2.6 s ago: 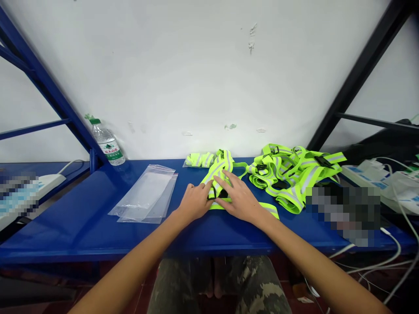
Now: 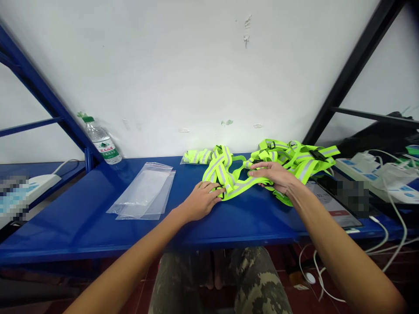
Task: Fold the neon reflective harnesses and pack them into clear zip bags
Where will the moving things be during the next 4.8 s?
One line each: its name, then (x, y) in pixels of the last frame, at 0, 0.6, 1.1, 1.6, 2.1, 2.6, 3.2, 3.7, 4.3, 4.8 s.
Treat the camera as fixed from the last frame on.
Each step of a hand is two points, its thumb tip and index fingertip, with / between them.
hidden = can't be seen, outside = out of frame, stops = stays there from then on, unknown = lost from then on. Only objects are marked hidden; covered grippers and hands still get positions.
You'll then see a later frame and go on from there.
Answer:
neon reflective harness: (223, 177) (228, 175) (229, 176) (230, 175) (231, 176) (231, 178) (233, 181) (232, 181) (228, 180) (226, 180)
left hand: (221, 199)/(227, 193) (234, 214)/(233, 200) (222, 203)/(223, 185) (217, 203)/(226, 194) (221, 197)/(229, 195) (219, 193)/(226, 194) (226, 191)/(228, 186) (223, 191)/(227, 188) (223, 188)/(223, 187) (216, 182)/(218, 176)
right hand: (248, 173)/(250, 169) (224, 185)/(222, 182) (226, 207)/(220, 176) (237, 203)/(228, 193) (242, 205)/(232, 191) (243, 206)/(233, 194) (245, 193)/(242, 185) (244, 205)/(237, 190) (240, 193)/(241, 194) (235, 185)/(237, 185)

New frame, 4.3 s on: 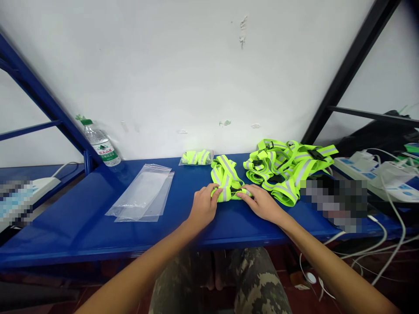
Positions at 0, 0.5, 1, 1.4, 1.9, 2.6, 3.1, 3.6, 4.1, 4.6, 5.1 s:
neon reflective harness: (227, 181) (224, 180) (224, 179) (226, 182) (231, 184) (231, 179) (229, 182) (239, 188) (224, 175) (224, 171) (220, 173)
left hand: (221, 189)/(221, 187) (214, 182)/(216, 177) (221, 197)/(226, 183) (224, 198)/(221, 177) (232, 204)/(230, 187) (235, 197)/(230, 178) (234, 140)/(231, 141) (222, 167)/(211, 158) (185, 147)/(184, 141) (215, 189)/(215, 170) (184, 173)/(170, 159)
right hand: (238, 193)/(240, 194) (233, 185)/(235, 185) (228, 181)/(229, 182) (236, 170)/(235, 183) (232, 171)/(234, 171) (242, 148)/(248, 151) (238, 155)/(236, 139) (255, 136)/(252, 139) (262, 135)/(264, 136) (233, 195)/(231, 179) (255, 190)/(249, 189)

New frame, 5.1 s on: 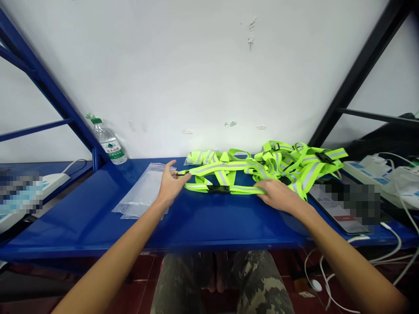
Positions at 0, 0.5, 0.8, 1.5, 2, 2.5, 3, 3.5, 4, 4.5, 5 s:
neon reflective harness: (225, 174) (226, 173) (229, 177) (226, 191) (224, 195) (224, 183) (235, 147) (224, 79) (225, 187) (221, 188) (218, 179)
left hand: (189, 173)/(176, 159) (173, 164)/(178, 159) (183, 162)/(178, 167) (201, 199)/(203, 179) (183, 216)/(193, 198) (201, 207)/(210, 189) (158, 101)/(162, 125) (173, 45)/(161, 69) (184, 207)/(190, 200) (178, 217)/(182, 200) (168, 197)/(170, 192)
right hand: (260, 192)/(254, 191) (272, 180)/(271, 181) (274, 203)/(277, 198) (259, 208)/(250, 198) (263, 224)/(250, 204) (248, 200)/(240, 197) (264, 136)/(282, 139) (275, 61)/(280, 57) (270, 203)/(261, 201) (247, 218)/(240, 192) (223, 207)/(213, 194)

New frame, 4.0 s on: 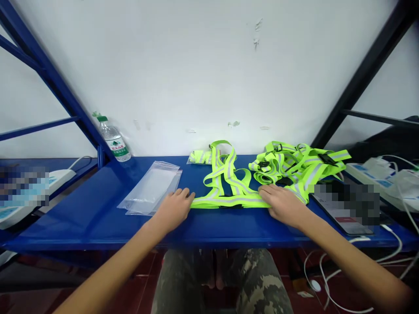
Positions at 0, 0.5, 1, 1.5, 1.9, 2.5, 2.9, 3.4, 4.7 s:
neon reflective harness: (227, 186) (223, 187) (220, 178) (221, 180) (226, 173) (226, 173) (226, 180) (226, 184) (227, 172)
left hand: (186, 204)/(192, 198) (180, 214)/(184, 198) (171, 194)/(173, 190) (175, 191)/(170, 182) (221, 182)/(219, 168) (218, 194)/(225, 175) (212, 194)/(223, 182) (216, 207)/(219, 193) (217, 205)/(224, 193)
right hand: (271, 202)/(262, 200) (248, 217)/(242, 191) (224, 205)/(215, 193) (229, 203)/(215, 197) (229, 200)/(224, 189) (231, 179)/(230, 180) (228, 186)/(232, 187) (257, 213)/(265, 208) (231, 209)/(222, 196)

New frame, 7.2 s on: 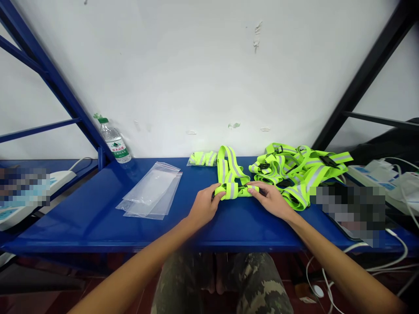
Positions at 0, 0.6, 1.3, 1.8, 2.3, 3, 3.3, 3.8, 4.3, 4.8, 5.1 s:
neon reflective harness: (231, 178) (228, 185) (224, 182) (225, 183) (223, 181) (223, 181) (224, 179) (222, 183) (222, 184) (222, 189) (212, 186)
left hand: (224, 192)/(223, 185) (216, 187)/(221, 182) (221, 193)/(218, 190) (217, 179)/(215, 175) (226, 192)/(224, 179) (220, 178)/(214, 183) (219, 170)/(210, 177) (215, 173)/(221, 168) (217, 171)/(220, 171) (212, 172)/(214, 174) (191, 169)/(190, 167)
right hand: (248, 189)/(245, 189) (243, 185)/(241, 181) (234, 199)/(232, 190) (231, 181)/(231, 180) (229, 192)/(227, 183) (229, 180)/(228, 184) (229, 172)/(229, 177) (220, 185)/(218, 175) (217, 190)/(217, 176) (218, 191)/(215, 181) (217, 191)/(213, 180)

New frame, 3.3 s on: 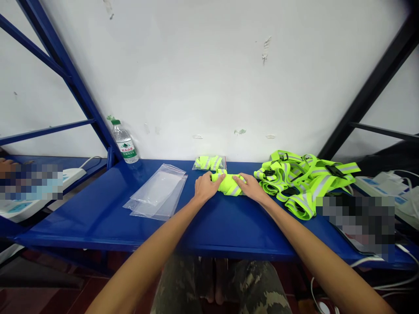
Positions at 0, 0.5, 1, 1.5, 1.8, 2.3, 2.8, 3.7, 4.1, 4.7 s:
neon reflective harness: (228, 184) (226, 188) (226, 188) (226, 193) (216, 190) (216, 189) (236, 186) (242, 196) (242, 201) (244, 196)
clear zip bag: (160, 190) (160, 190) (160, 190) (160, 190) (160, 190) (164, 186) (197, 180) (211, 169) (210, 169) (217, 169)
left hand: (224, 175)/(215, 181) (220, 177)/(226, 172) (222, 176)/(225, 176) (217, 176)/(219, 178) (196, 172)/(196, 170) (188, 175)/(192, 170) (221, 190)/(222, 185) (223, 181)/(225, 172) (226, 183)/(232, 173) (230, 191)/(241, 184)
right hand: (234, 177)/(234, 182) (225, 189)/(222, 179) (222, 194)/(222, 180) (223, 195)/(219, 186) (221, 195)/(218, 184) (221, 195)/(219, 184) (239, 192)/(237, 181) (237, 185)/(232, 185) (234, 189)/(230, 184) (238, 183)/(241, 184)

